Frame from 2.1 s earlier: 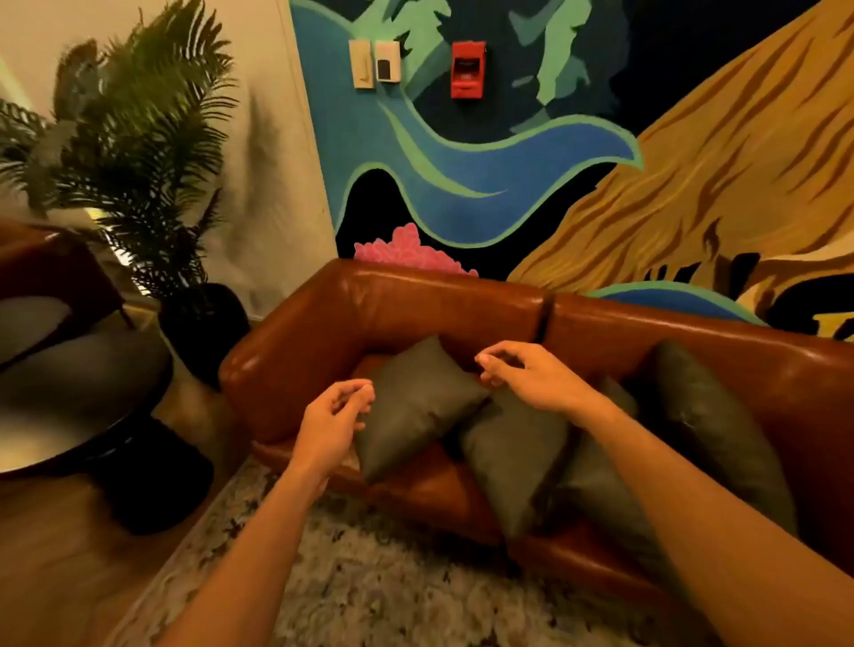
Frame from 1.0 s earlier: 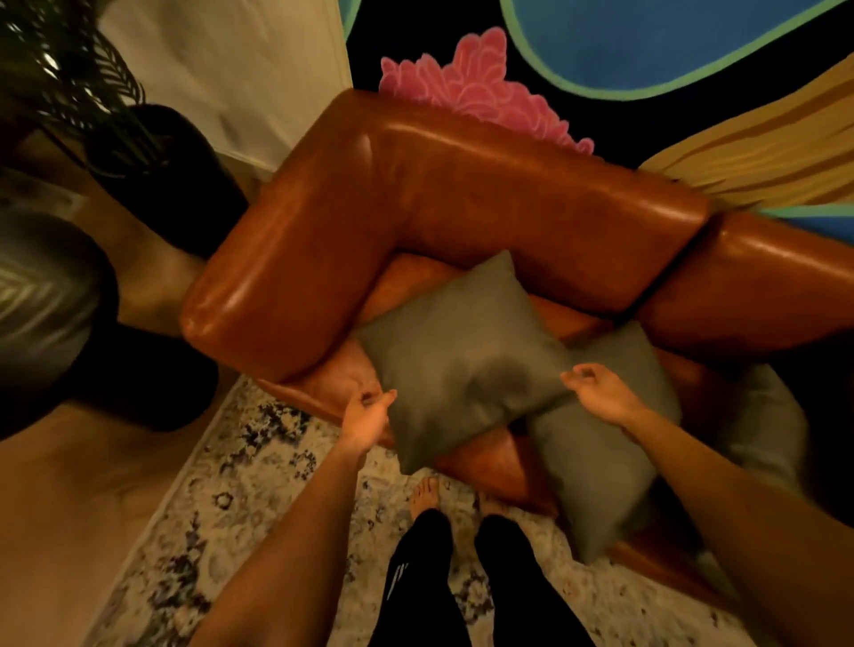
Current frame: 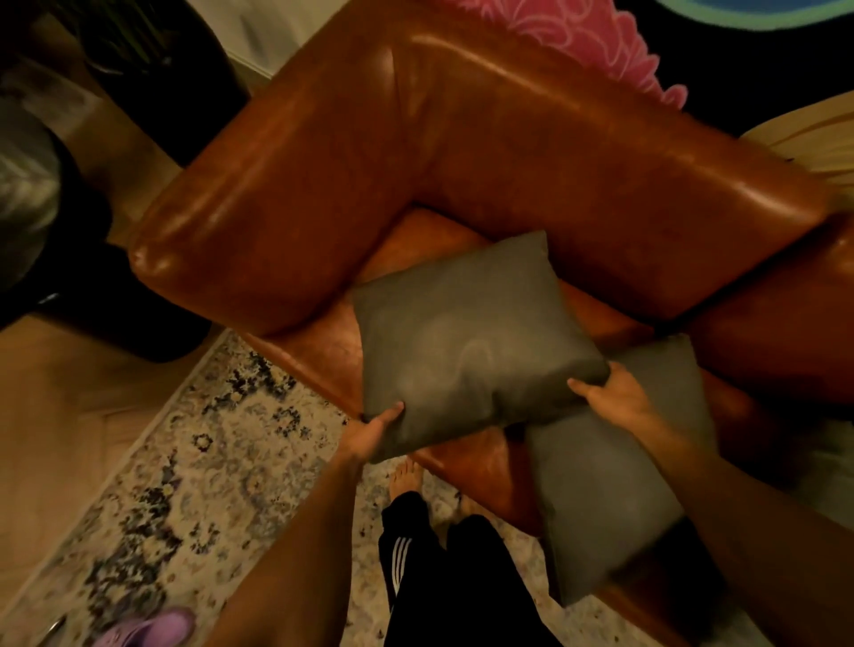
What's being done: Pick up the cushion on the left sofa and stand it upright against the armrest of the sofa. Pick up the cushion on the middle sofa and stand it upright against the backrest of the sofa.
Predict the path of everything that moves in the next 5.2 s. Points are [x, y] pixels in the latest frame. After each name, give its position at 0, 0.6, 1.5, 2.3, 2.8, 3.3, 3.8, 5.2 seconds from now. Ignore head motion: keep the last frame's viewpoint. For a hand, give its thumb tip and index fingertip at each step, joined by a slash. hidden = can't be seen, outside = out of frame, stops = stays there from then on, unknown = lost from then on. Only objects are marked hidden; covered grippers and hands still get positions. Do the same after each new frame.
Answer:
gray square cushion: [472, 343] [462, 378] [453, 320] [354, 270] [339, 265] [325, 260] stops
gray square cushion: [617, 470] [617, 470] [617, 470] [617, 470] [617, 470] [617, 470] [617, 470] [601, 446]
left hand: [404, 403]/[381, 413] [397, 444]/[327, 423] [376, 386]/[352, 303] [270, 284]/[250, 246] [258, 264]/[220, 212] [318, 205]/[302, 170] [516, 354]/[513, 333] [614, 470]/[580, 457]
right hand: [565, 381]/[585, 375] [579, 362]/[585, 340] [463, 283]/[502, 306] [323, 177]/[393, 186] [335, 185]/[375, 176] [464, 192]/[462, 193] [789, 433]/[765, 421] [655, 457]/[692, 451]

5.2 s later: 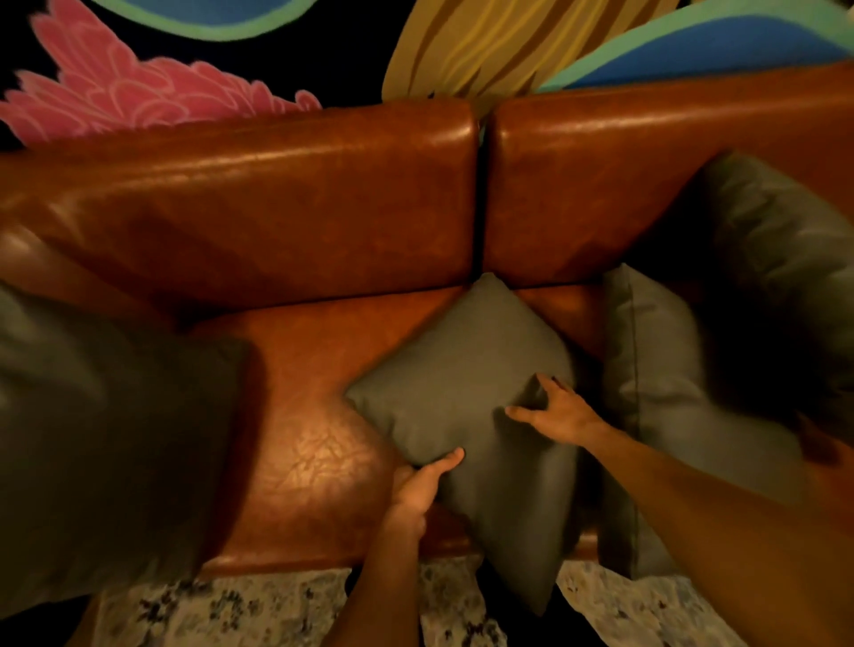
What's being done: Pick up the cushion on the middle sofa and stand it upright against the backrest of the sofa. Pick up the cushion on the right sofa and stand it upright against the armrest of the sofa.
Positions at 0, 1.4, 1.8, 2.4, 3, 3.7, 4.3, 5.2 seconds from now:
gray square cushion: [483, 420] [428, 431] [403, 398] [385, 282] [389, 259] [384, 262] [353, 266] [353, 266]
left hand: [471, 452]/[454, 454] [341, 543]/[331, 404] [268, 442]/[287, 356] [246, 273]/[280, 207] [248, 224]/[219, 167] [225, 212]/[188, 153] [347, 259]/[343, 228] outside
right hand: [504, 408]/[542, 373] [522, 440]/[497, 322] [472, 362]/[473, 299] [432, 258]/[451, 205] [432, 205]/[499, 154] [446, 215]/[518, 190] [488, 299]/[509, 269] outside

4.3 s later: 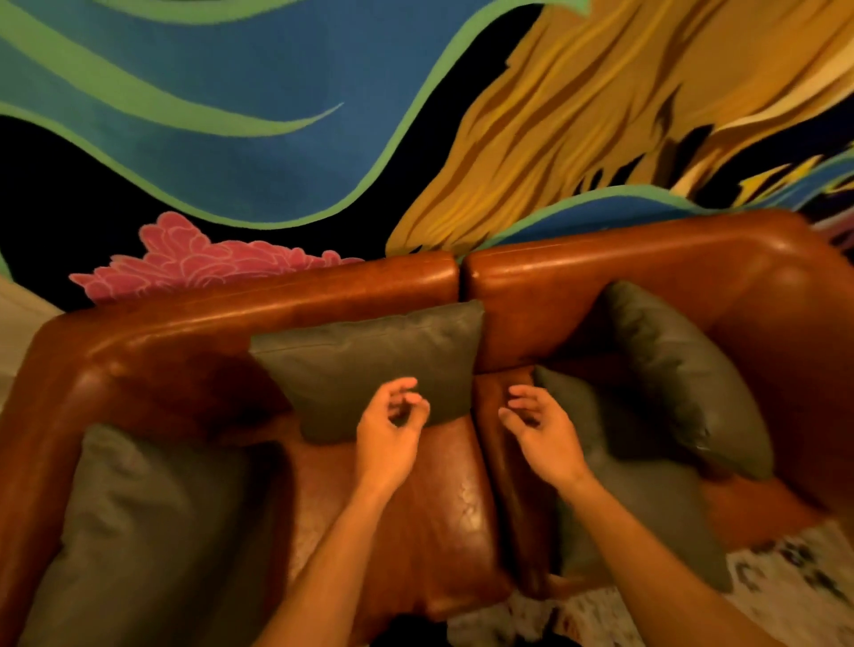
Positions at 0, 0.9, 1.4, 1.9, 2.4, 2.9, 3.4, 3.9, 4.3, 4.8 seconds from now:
gray square zippered cushion: [690, 380] [690, 380] [690, 380] [681, 379] [731, 378] [768, 373] [836, 401] [836, 450] [818, 450] [806, 428]
left hand: [423, 403]/[418, 386] [751, 504]/[731, 486] [727, 410]/[664, 401] [735, 396]/[649, 390] [852, 445]/[760, 409] outside outside outside/[851, 348] outside/[798, 356] outside/[799, 366]
right hand: [499, 413]/[508, 395] outside [839, 455]/[833, 453] [780, 409]/[769, 400] [820, 383]/[804, 373] outside outside outside outside outside

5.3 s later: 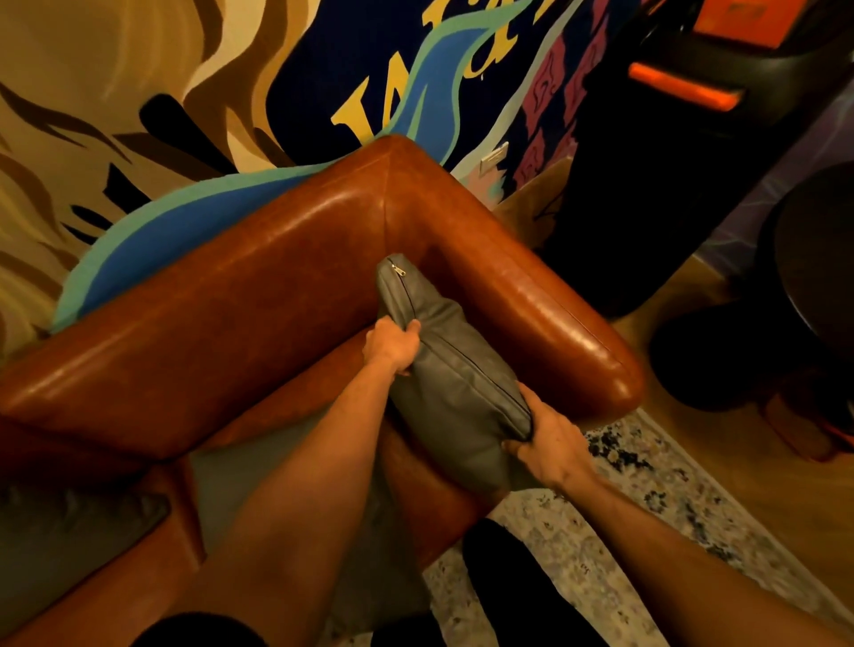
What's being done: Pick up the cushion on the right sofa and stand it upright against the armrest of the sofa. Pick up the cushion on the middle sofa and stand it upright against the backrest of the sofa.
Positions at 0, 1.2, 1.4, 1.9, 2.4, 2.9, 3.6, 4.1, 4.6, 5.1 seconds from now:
gray square zippered cushion: [456, 380] [459, 374] [451, 376] [453, 355] stops
gray square zippered cushion: [300, 520] [300, 520] [300, 520] [300, 520] [300, 520] [287, 535] [284, 540] [244, 571] [207, 579] [253, 577]
left hand: [416, 322]/[400, 328] [435, 359]/[401, 328] [433, 369]/[397, 336] [368, 381]/[345, 364] [192, 532]/[182, 519] [216, 583]/[204, 577] [230, 561]/[220, 564] [180, 573]/[180, 562] outside/[25, 561] [109, 640]/[127, 625]
right hand: [500, 445]/[517, 377] [507, 400]/[502, 357] [499, 411]/[499, 364] [416, 384]/[437, 328] [339, 474]/[367, 443] [328, 497]/[371, 478] [281, 531]/[325, 510] [225, 571]/[272, 526] [185, 606]/[198, 523] [221, 636]/[208, 540]

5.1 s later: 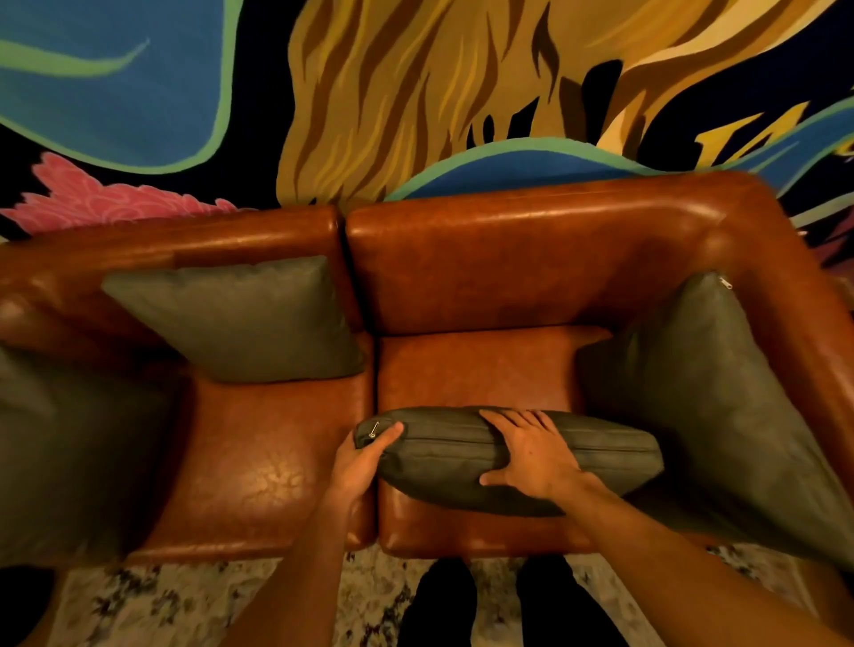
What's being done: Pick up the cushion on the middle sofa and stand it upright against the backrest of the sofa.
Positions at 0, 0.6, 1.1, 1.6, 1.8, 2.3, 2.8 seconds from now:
gray square zippered cushion: [500, 456] [512, 450] [507, 407] [483, 322] [476, 309] [467, 298] [470, 300]
left hand: [401, 428]/[390, 427] [422, 433]/[402, 428] [404, 380]/[392, 378] [389, 293]/[387, 296] [386, 279]/[383, 283] [381, 278]/[373, 279] [383, 271]/[368, 283]
right hand: [477, 480]/[480, 407] [611, 451]/[620, 421] [592, 379]/[601, 380] [569, 271]/[573, 277] [550, 266]/[558, 265] [537, 267]/[547, 260] [542, 260]/[563, 270]

